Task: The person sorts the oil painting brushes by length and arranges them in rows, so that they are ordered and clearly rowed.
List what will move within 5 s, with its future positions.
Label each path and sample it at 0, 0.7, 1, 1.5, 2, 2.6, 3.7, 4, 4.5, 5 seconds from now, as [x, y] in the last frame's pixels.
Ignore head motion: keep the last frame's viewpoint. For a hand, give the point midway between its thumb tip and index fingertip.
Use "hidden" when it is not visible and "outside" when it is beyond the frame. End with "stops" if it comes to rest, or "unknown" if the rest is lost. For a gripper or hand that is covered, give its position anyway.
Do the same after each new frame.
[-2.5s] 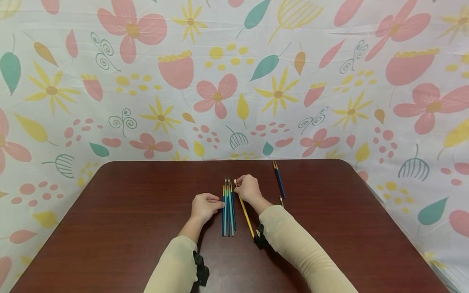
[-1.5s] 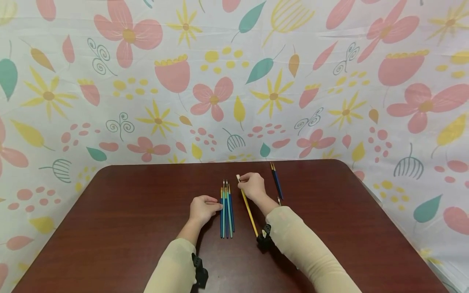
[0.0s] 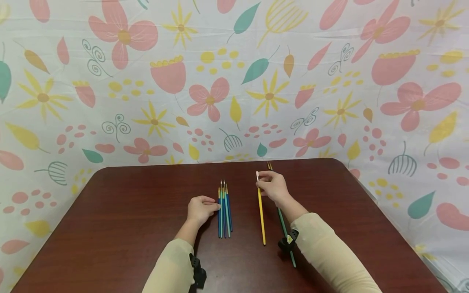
long yellow paintbrush: [261, 208] [273, 214] [279, 216] [288, 224] [289, 228] [289, 232] [288, 233] [283, 216] stops
right hand: [265, 178] [278, 182] [284, 184] [289, 191] [289, 197] [288, 203] [288, 201] [286, 198] [281, 194] [270, 191]

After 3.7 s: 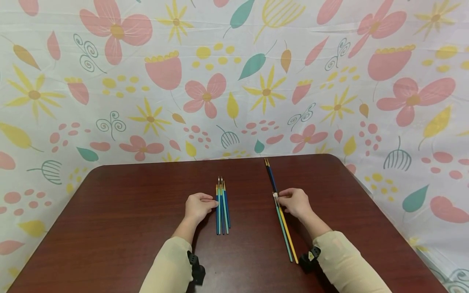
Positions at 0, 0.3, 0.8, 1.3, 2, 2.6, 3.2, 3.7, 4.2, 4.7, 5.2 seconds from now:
long yellow paintbrush: [286, 228] [280, 210] stops
right hand: [285, 197] [284, 194] [278, 190] [268, 187] [253, 185] [241, 183] [236, 183] [236, 184] [233, 185] [230, 187] [233, 185]

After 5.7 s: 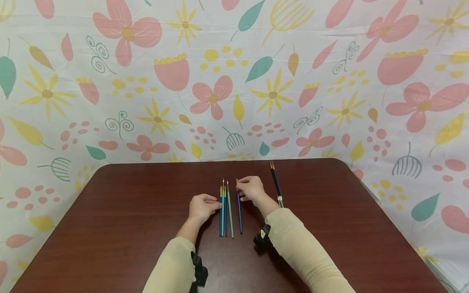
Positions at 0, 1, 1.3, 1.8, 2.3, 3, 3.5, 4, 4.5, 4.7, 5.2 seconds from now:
short blue paintbrush: [240, 207] [250, 205] [254, 203] [264, 198] [273, 192] [279, 186] [281, 181] stops
right hand: [245, 183] [256, 180] [262, 178] [272, 175] [280, 169] [286, 165] stops

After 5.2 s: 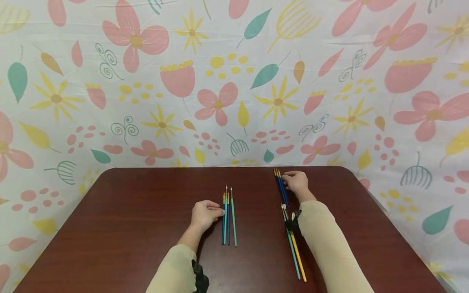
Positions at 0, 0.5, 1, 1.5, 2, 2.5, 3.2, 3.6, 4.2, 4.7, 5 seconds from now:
right hand: [291, 174] [289, 175] [284, 178] [275, 182] [266, 185] [254, 189] [242, 195] [241, 195] stops

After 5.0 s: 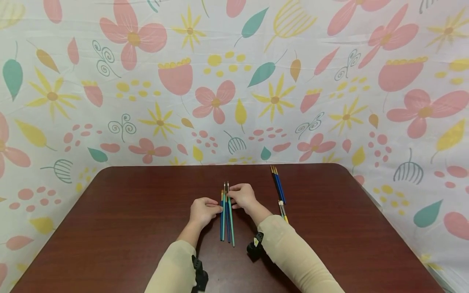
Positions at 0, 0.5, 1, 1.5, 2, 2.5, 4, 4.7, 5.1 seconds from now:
long mint-green paintbrush: [231, 215] [233, 214] [241, 215] [252, 216] [260, 220] [273, 226] [298, 231] [294, 234] [293, 237]
right hand: [235, 191] [240, 187] [251, 186] [262, 186] [268, 190] [281, 193] [300, 203] [296, 208] [296, 207]

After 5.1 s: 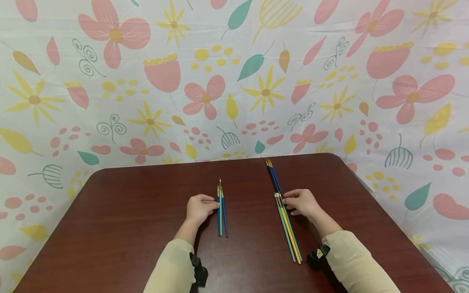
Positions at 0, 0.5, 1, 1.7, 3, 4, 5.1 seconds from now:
long mint-green paintbrush: [290, 227] [281, 209] [281, 209] [281, 209] [281, 209] [281, 209] hidden
short blue paintbrush: [225, 212] [225, 212] [225, 212] [225, 212] [224, 212] [229, 213] [250, 203]
right hand: [291, 198] [283, 189] [263, 188] [241, 187] [230, 190] [229, 191] [255, 179]

